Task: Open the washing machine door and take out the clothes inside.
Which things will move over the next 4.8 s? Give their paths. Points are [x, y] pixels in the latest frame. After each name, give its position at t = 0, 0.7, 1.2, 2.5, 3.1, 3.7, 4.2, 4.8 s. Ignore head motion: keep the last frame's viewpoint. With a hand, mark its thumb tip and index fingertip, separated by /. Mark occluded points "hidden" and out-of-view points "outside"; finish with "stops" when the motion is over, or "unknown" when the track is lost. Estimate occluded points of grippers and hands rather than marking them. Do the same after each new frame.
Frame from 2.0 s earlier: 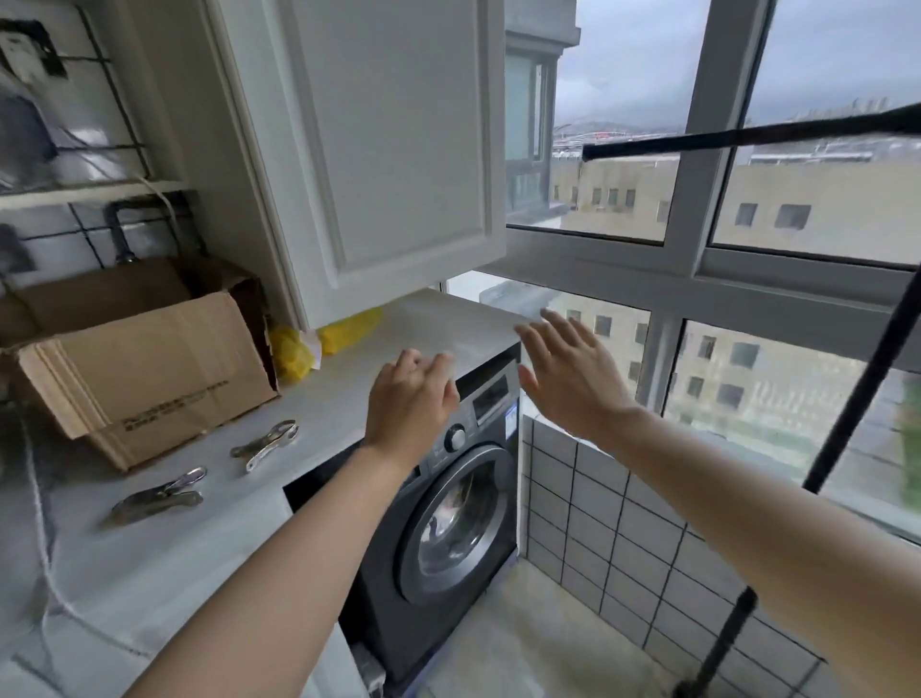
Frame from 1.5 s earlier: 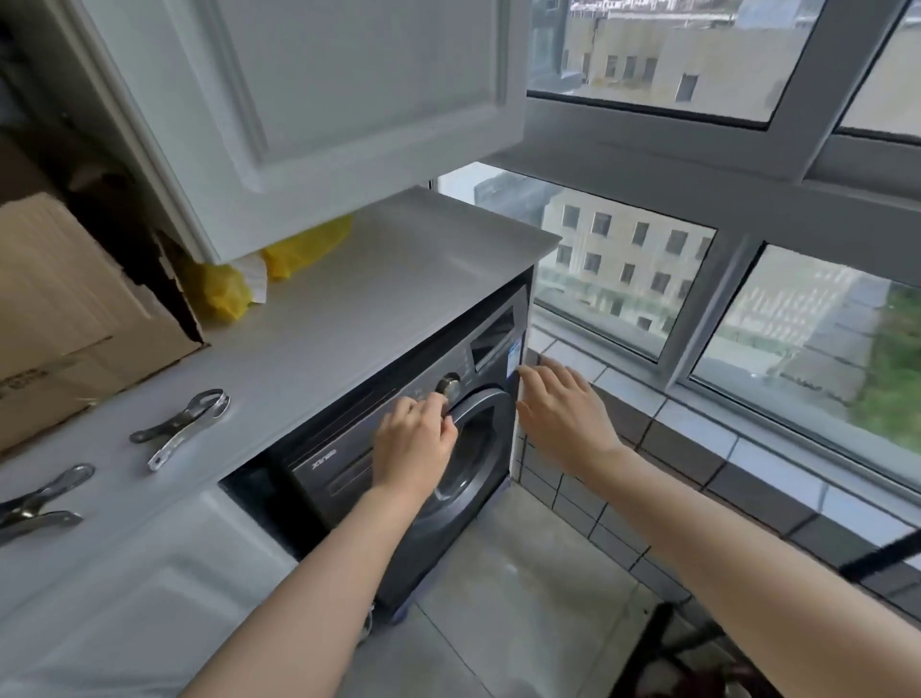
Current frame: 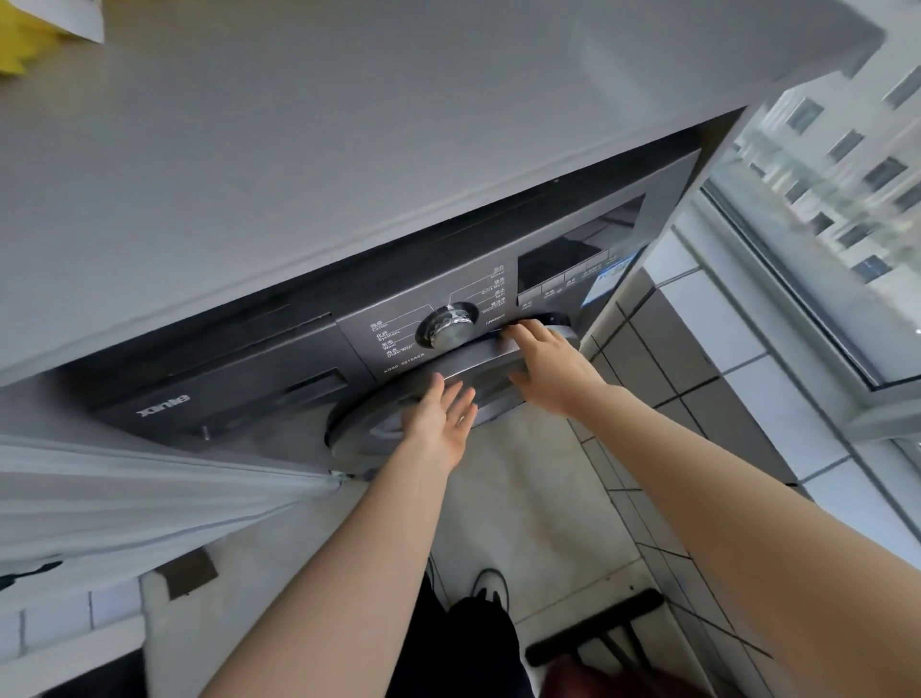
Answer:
round washing machine door: [475, 393] [478, 465] [449, 545] [328, 623] [321, 581] stops
pale pink cloth with navy trim: hidden [434, 369] [434, 369] [434, 369] [434, 369] [434, 369] [437, 346] [436, 396]
left hand: [443, 376]/[452, 379] [451, 466]/[457, 470] [423, 572]/[418, 561] [242, 658]/[239, 621] [412, 498]/[419, 473] [404, 377]/[394, 347] [415, 351]/[404, 340] [443, 426]/[445, 425]
right hand: [513, 372]/[503, 329] [535, 468]/[534, 462] [486, 615]/[476, 592] outside/[327, 677] [489, 498]/[489, 481] [440, 390]/[447, 358] [425, 373]/[426, 357] [472, 436]/[462, 426]

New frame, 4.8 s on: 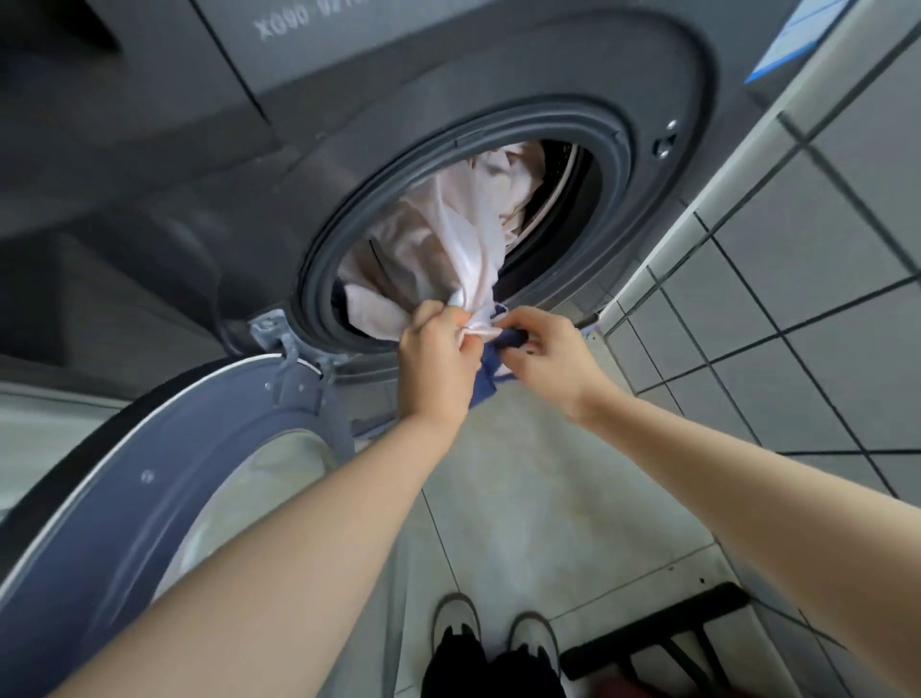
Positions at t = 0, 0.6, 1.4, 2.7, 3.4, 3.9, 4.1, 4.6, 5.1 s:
pale pink cloth with navy trim: [446, 252] [507, 391] [563, 420] [416, 626] [377, 656] outside [439, 696] [469, 524] [378, 575]
left hand: [458, 340]/[461, 338] [553, 511]/[561, 506] [441, 357]/[474, 369] [432, 492]/[380, 410] [428, 550]/[380, 457] [474, 682]/[479, 504] [553, 697]/[523, 507] [437, 513]/[454, 505] [508, 456]/[474, 430]
right hand: [508, 356]/[491, 338] [564, 395]/[540, 347] [647, 433]/[627, 380] [544, 304]/[562, 342] [514, 340]/[508, 427] [473, 363]/[440, 449] [461, 404]/[450, 442] [504, 432]/[538, 369] [531, 595]/[486, 486]

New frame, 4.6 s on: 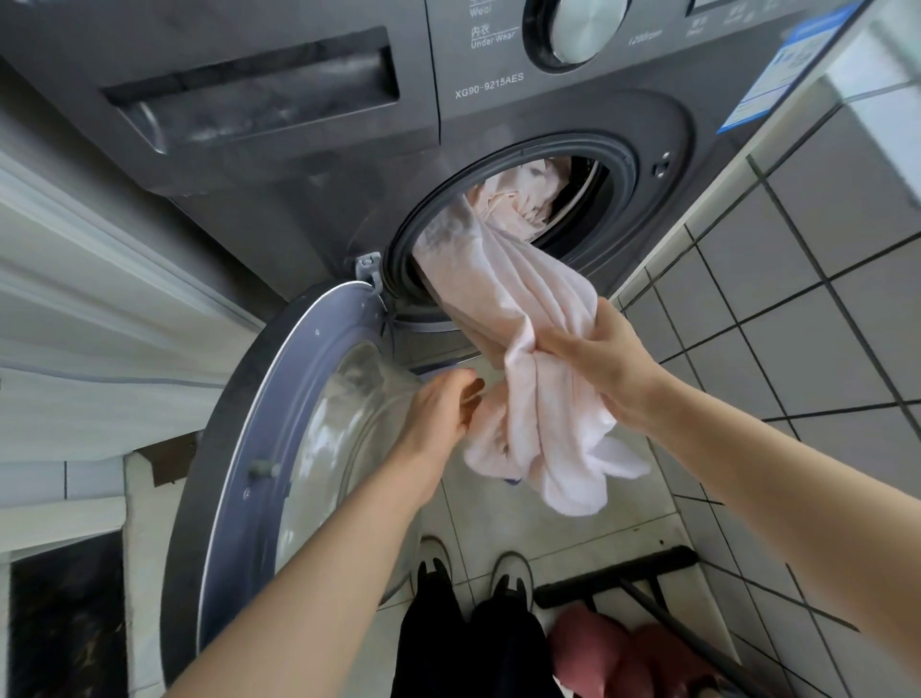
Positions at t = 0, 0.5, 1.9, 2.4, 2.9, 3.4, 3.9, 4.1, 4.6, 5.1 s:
pale pink cloth with navy trim: [525, 331] [489, 334] [456, 367] [438, 362] [474, 355] [467, 351] [440, 353] [435, 381] [426, 363] [440, 350]
left hand: [487, 372]/[490, 385] [533, 343]/[508, 340] [411, 498]/[450, 445] [393, 484]/[432, 446] [369, 474]/[388, 432] [434, 488]/[424, 359] [359, 515]/[356, 491] [342, 533]/[339, 504] [332, 548]/[336, 502] [334, 536]/[346, 474]
right hand: [530, 335]/[554, 306] [538, 423]/[517, 362] [489, 376]/[448, 368] [448, 392]/[412, 383] [532, 375]/[524, 357] [510, 459]/[494, 442] [487, 469]/[423, 410] [489, 430]/[399, 370] [468, 410]/[389, 371] [453, 414]/[426, 394]

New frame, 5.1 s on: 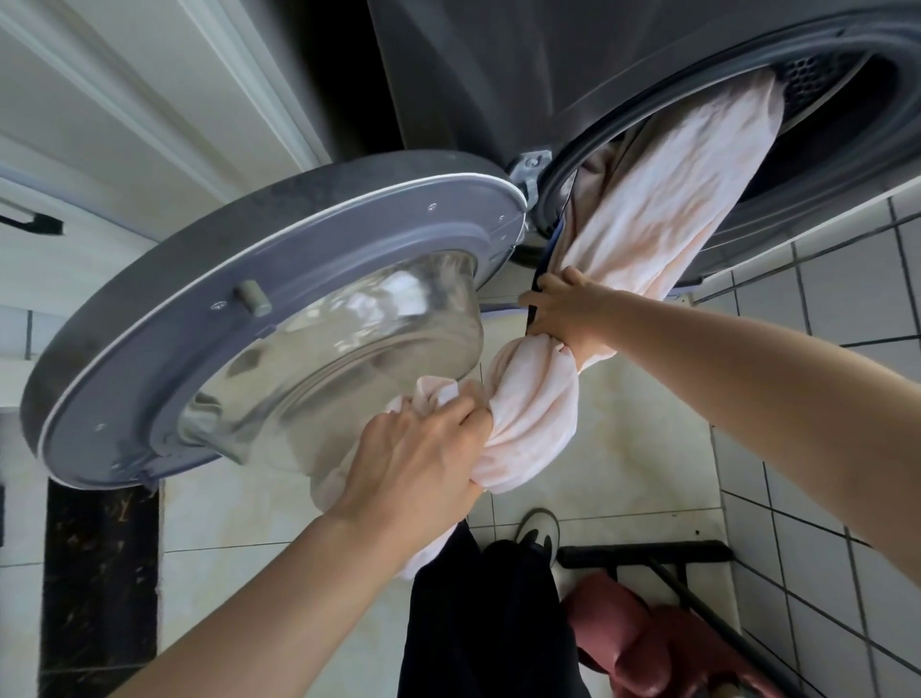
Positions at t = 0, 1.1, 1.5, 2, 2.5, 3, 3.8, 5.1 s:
pale pink cloth with navy trim: [583, 295] [613, 355] [660, 317] [625, 346] [585, 368] [559, 368] [606, 418] hidden
left hand: [442, 488]/[461, 420] [574, 503]/[545, 351] [610, 460]/[564, 378] [558, 464]/[555, 424] [484, 446]/[462, 418] [484, 451]/[459, 390] [522, 579]/[500, 354] unknown
right hand: [562, 370]/[529, 339] [662, 376]/[645, 340] [616, 427]/[614, 366] [635, 467]/[537, 328] [635, 424]/[581, 342] [600, 361]/[555, 327] [744, 386]/[697, 340] [667, 640]/[493, 90]

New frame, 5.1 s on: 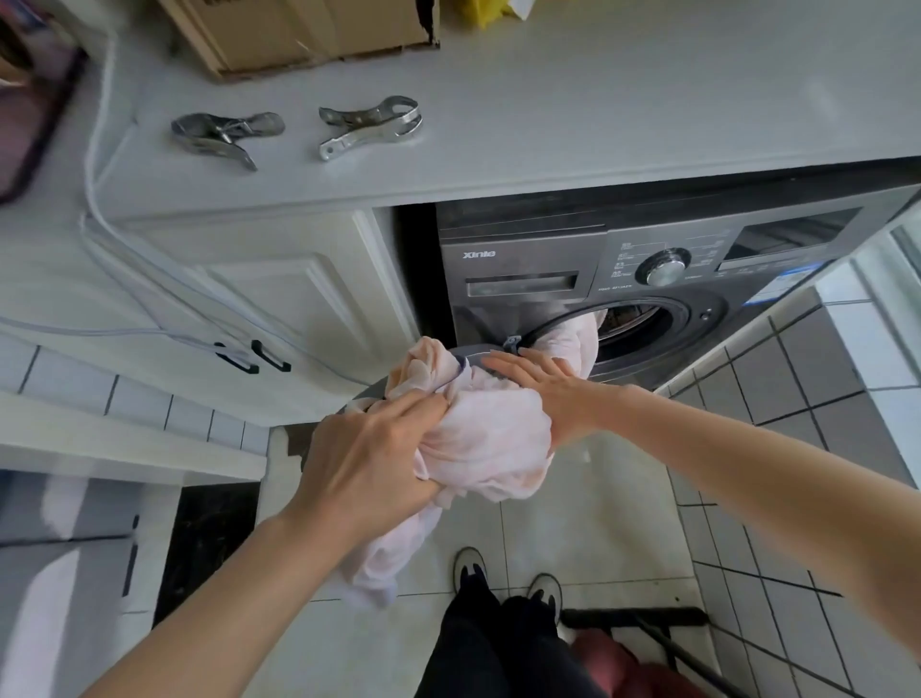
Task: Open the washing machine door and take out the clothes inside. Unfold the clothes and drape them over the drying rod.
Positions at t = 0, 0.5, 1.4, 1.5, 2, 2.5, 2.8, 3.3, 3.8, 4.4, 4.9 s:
pale pink cloth with navy trim: [482, 432] [429, 443] [415, 414] [417, 411] [397, 415] [384, 331] [445, 121] outside hidden hidden hidden
left hand: [442, 466]/[441, 418] [367, 454]/[359, 415] [276, 377]/[262, 324] [269, 369]/[260, 316] [249, 365]/[219, 329] [269, 331]/[182, 295] [299, 198]/[209, 105] outside unknown
right hand: [522, 469]/[485, 361] [482, 510]/[461, 413] [551, 505]/[512, 455] [534, 501]/[516, 459] [505, 494]/[507, 463] [585, 327]/[589, 220] [772, 28]/outside unknown

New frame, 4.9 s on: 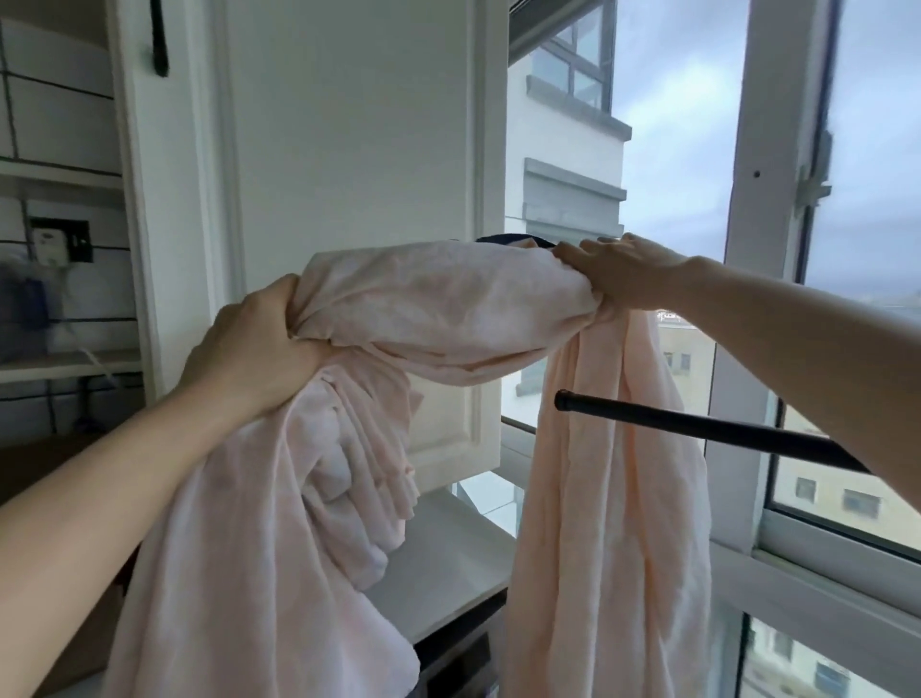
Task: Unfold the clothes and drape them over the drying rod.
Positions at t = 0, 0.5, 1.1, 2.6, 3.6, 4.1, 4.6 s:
pale pink cloth with navy trim: [432, 353] [487, 364] [725, 589] outside outside outside outside
left hand: [348, 332]/[324, 315] [371, 340]/[348, 321] [628, 562]/[606, 453] [722, 537]/[680, 489] [709, 370]/[731, 368] [756, 313]/[762, 355] [764, 365]/[760, 410]
right hand: [570, 316]/[552, 255] [658, 318]/[640, 237] [854, 419]/[779, 353] outside outside outside outside

